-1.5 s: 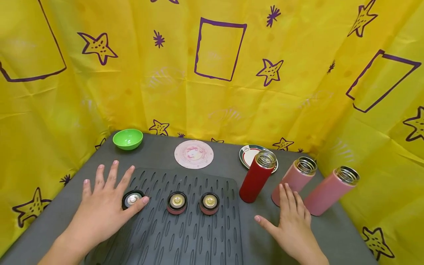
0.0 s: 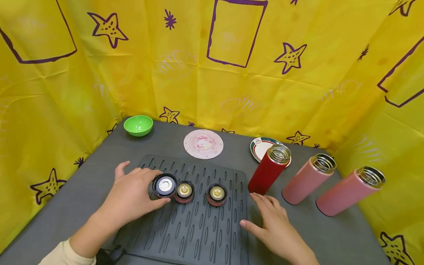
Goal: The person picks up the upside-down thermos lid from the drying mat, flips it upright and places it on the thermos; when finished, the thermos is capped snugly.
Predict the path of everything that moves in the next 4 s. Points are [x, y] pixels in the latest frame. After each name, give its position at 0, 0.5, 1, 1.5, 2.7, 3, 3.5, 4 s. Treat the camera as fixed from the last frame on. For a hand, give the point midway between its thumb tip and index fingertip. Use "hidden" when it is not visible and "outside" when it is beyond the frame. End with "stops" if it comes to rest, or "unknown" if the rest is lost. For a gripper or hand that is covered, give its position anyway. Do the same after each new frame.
red thermos lid with steel top: [164, 186] [203, 194] [211, 196] [219, 192] [281, 146] [284, 149] stops
left hand: [160, 191] [199, 197] [207, 201] [216, 191] [282, 147] stops
right hand: [242, 209] [217, 202] [212, 203] [224, 195] [269, 169] stops

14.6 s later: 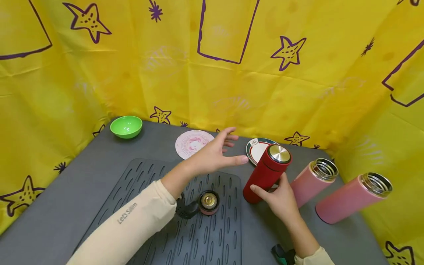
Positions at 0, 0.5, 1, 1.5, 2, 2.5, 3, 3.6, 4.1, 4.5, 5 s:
pink thermos lid with steel top: [173, 195] [173, 195] [173, 197] [181, 193] [222, 203] [236, 199] [246, 201] [286, 199] [345, 166] [343, 158] [337, 161]
left hand: [240, 143] [185, 176] [172, 200] [182, 197] [222, 206] [238, 203] [242, 202] [283, 205] [343, 170] [341, 160] [335, 162]
right hand: [260, 178] [268, 204] [249, 212] [236, 203] [226, 204] [236, 204] [250, 204] [302, 197] [314, 183] [309, 188] [310, 189]

